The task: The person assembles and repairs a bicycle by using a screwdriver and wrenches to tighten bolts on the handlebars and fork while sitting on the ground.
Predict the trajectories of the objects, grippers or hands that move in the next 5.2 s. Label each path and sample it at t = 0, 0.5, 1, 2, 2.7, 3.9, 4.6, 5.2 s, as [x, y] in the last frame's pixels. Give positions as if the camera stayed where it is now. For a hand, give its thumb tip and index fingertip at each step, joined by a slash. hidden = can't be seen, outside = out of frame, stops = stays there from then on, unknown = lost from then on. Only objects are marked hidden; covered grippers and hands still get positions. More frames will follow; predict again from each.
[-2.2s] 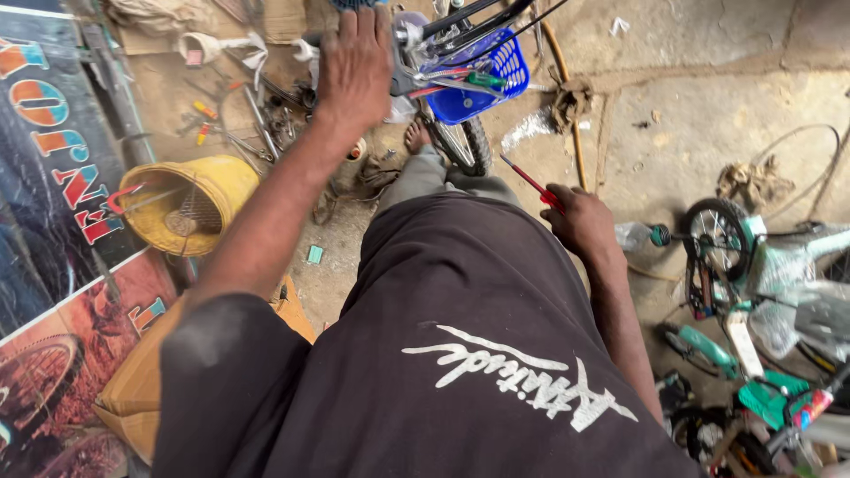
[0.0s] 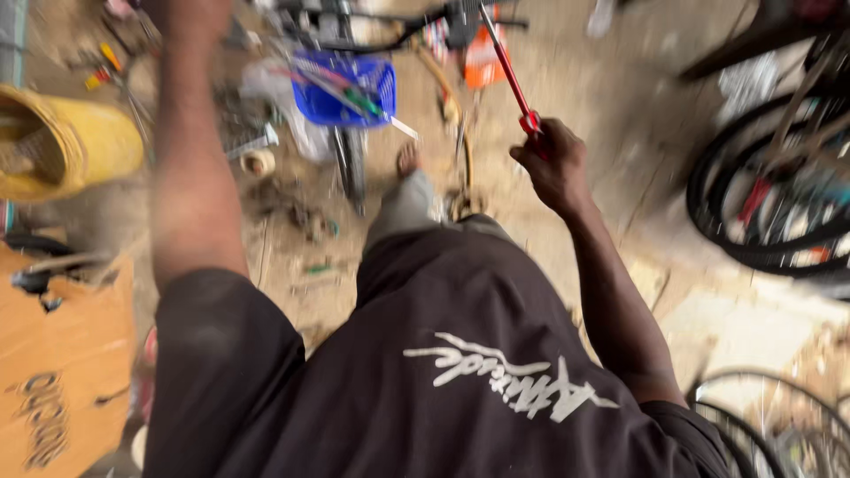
red-handled screwdriver: [514, 82] outside [439, 41] [446, 6] [407, 11] outside outside outside
child's bicycle with blue basket: hidden outside [417, 47] [344, 40] outside stops
right hand: [514, 153]/[530, 136] outside [476, 65]/[475, 54] [485, 36]/[483, 23] [468, 35]/[466, 9] outside outside outside

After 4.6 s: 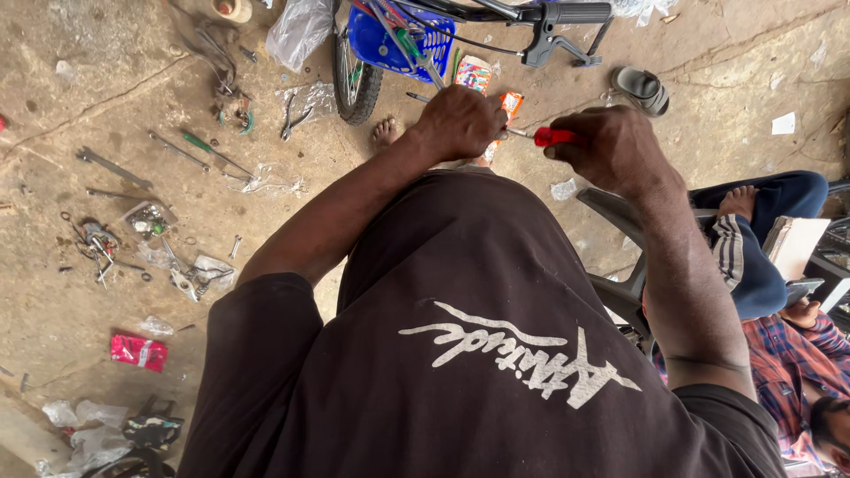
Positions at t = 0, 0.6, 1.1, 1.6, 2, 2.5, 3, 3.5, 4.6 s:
red-handled screwdriver: [529, 134] [533, 137] [525, 140] [498, 131] [511, 137] [522, 137] [556, 127] [648, 124] [595, 79]
child's bicycle with blue basket: [425, 16] [425, 16] [425, 16] [425, 16] [425, 16] [425, 16] [425, 16] outside [434, 19]
left hand: [504, 131]/[485, 123] [510, 136]/[491, 125] [510, 143]/[491, 132] [490, 132]/[493, 109] [456, 76]/[466, 62] [579, 286]/[601, 225] [635, 428]/[689, 400] [522, 60]/[521, 60] [379, 98]/[386, 106]
right hand: [545, 150]/[549, 129] [549, 163]/[552, 138] [539, 160]/[544, 138] [510, 149]/[518, 133] [529, 164]/[536, 147] [544, 167]/[550, 151] [574, 160]/[579, 146] [629, 167]/[618, 158] [592, 136]/[589, 123]

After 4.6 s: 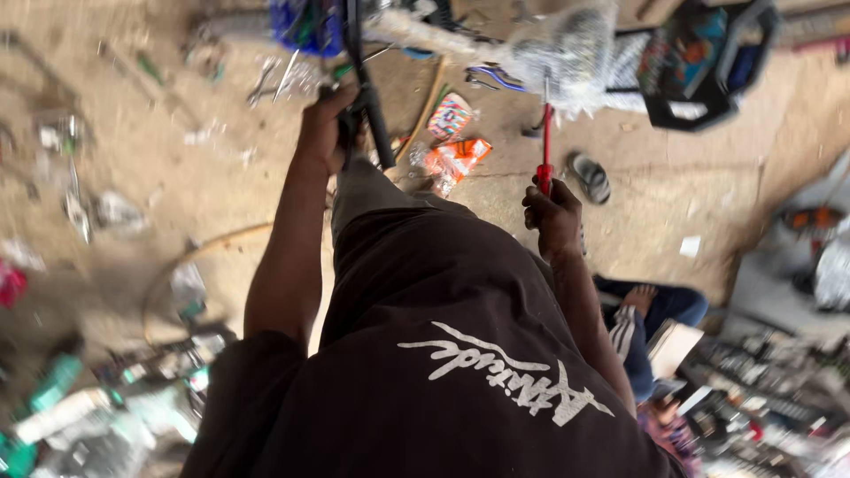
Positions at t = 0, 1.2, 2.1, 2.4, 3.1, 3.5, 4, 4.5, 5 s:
red-handled screwdriver: [546, 143] [383, 62] [370, 44] [374, 52] [358, 35] [360, 43] [360, 54] [371, 69] [460, 98]
child's bicycle with blue basket: [425, 37] outside outside outside outside outside outside outside [413, 36]
left hand: [350, 86]/[356, 97] [361, 70]/[356, 72] [366, 73]/[362, 72] [368, 83]/[360, 81] [366, 84]/[362, 76] [380, 86]/[364, 70] [361, 82]/[357, 80] [374, 99]/[369, 97] [406, 106]/[408, 117]
right hand: [530, 192]/[532, 180] [407, 101]/[404, 68] [415, 65]/[381, 32] [381, 59]/[405, 45] [384, 31]/outside [371, 44]/[379, 12] [411, 61]/[378, 42] [382, 52]/[392, 66] [488, 152]/[492, 123]

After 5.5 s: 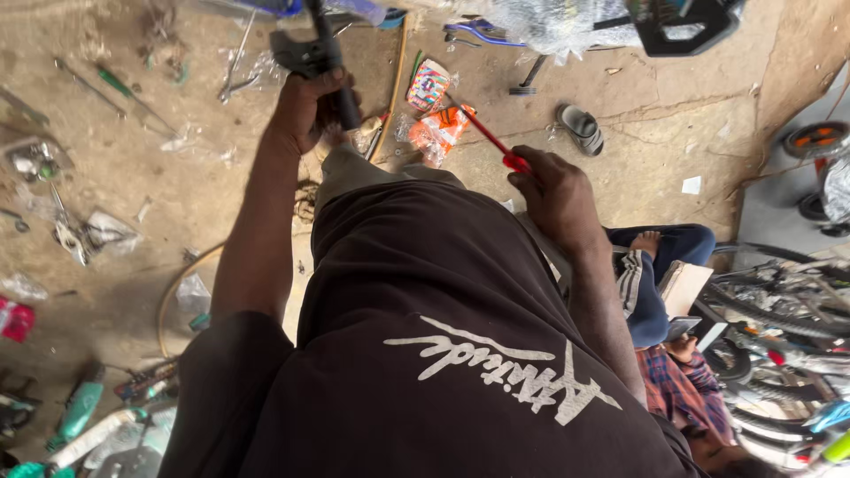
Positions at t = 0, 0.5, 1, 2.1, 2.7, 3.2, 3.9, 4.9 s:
red-handled screwdriver: [491, 138] [485, 154] [432, 82] outside outside outside outside outside
child's bicycle with blue basket: [425, 11] [430, 1] outside outside outside outside outside outside
left hand: [341, 68]/[348, 74] [354, 103]/[356, 122] outside outside outside outside outside outside
right hand: [514, 177]/[518, 149] [505, 190]/[509, 166] [448, 123]/[454, 93] outside outside outside outside outside

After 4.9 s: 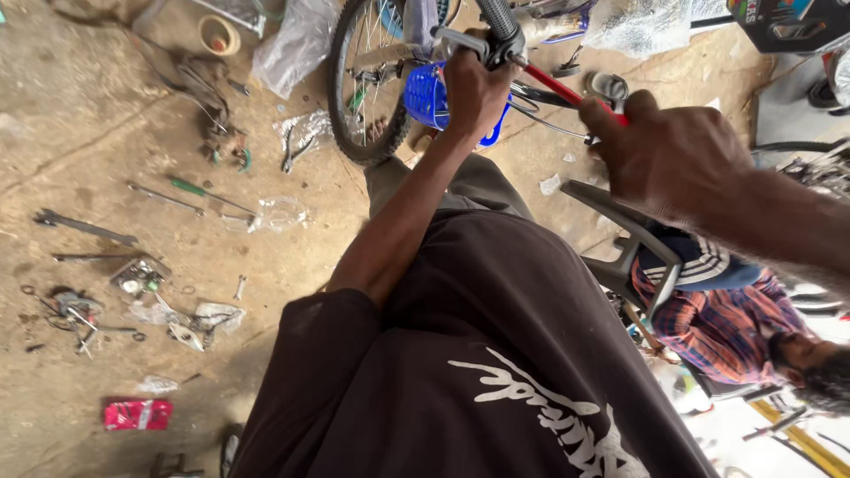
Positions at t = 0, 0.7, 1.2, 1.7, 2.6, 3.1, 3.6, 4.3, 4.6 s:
red-handled screwdriver: [567, 93] [571, 177] [574, 210] [566, 230] [607, 249] [524, 255] [508, 251] [513, 241] [524, 161]
child's bicycle with blue basket: [531, 32] [496, 72] hidden hidden [493, 104] [474, 83] [479, 83] [486, 83] [492, 83]
left hand: [519, 63]/[504, 55] [443, 43]/[465, 33] unknown
right hand: [600, 151]/[591, 108] [584, 226]/[601, 190] [580, 255]/[597, 226] [574, 265]/[588, 240] [593, 268]/[592, 254] [508, 265]/[508, 257] [491, 264]/[494, 254] [502, 236]/[498, 228] [514, 159]/[511, 148]

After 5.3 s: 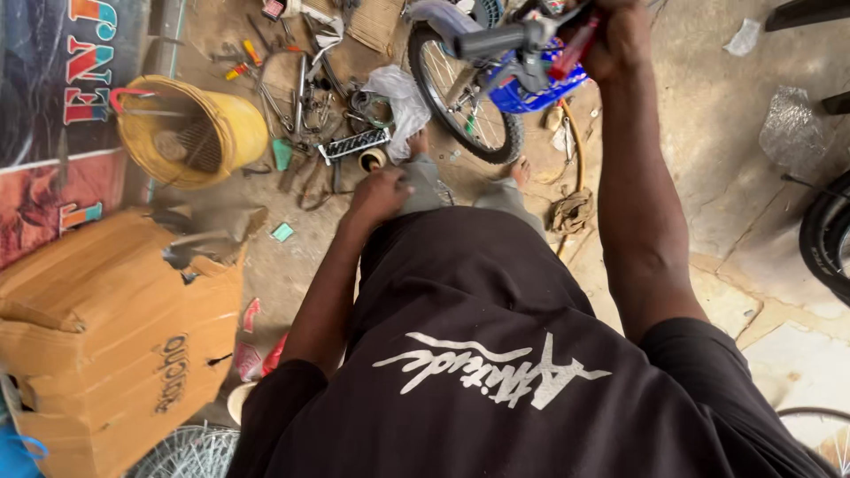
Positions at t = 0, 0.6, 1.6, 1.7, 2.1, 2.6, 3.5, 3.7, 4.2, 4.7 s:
red-handled screwdriver: [579, 42] [663, 101] [624, 297] [655, 273] [571, 234] [490, 198] stops
child's bicycle with blue basket: [525, 46] [557, 88] [626, 196] [624, 181] [649, 115] stops
large silver open-ended wrench: hidden hidden hidden hidden hidden hidden hidden [571, 274] [536, 186] [555, 196]
left hand: [410, 186]/[399, 171] [293, 135]/[289, 132] [365, 76]/[360, 78] [372, 42]/[367, 42] outside [429, 2]/outside [567, 137]/[562, 131] [576, 201]/[561, 188] [553, 192]/[543, 187] [574, 154]/[578, 161]
right hand: outside [647, 69]/[637, 71] [670, 257]/[676, 248] [669, 270]/[676, 259] [552, 258]/[562, 239] [545, 251]/[553, 261] [586, 300]/[578, 303] [528, 294]/[526, 295] [473, 210]/[469, 212] [548, 186]/[540, 187]

